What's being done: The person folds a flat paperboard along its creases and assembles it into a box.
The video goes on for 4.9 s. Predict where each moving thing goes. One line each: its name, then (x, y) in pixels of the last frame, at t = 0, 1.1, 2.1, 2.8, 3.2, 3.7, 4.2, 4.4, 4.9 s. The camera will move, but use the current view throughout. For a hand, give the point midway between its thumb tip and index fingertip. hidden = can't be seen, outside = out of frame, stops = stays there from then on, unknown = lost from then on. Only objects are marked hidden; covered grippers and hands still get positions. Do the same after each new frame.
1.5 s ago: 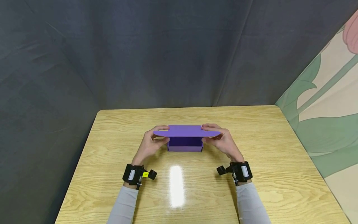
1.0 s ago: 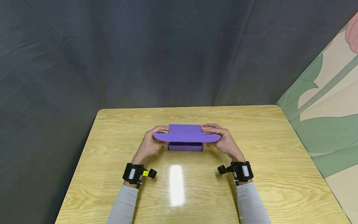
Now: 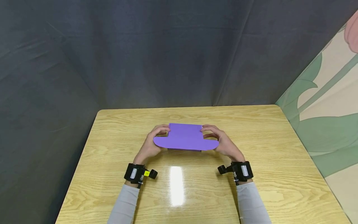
left hand: (173, 139) (173, 130) (175, 136) stops
right hand: (211, 140) (206, 132) (205, 139) stops

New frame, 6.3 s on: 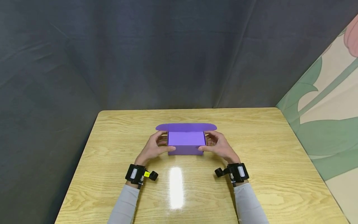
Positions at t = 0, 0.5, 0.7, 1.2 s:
left hand: (177, 139) (162, 128) stops
right hand: (204, 141) (218, 128) stops

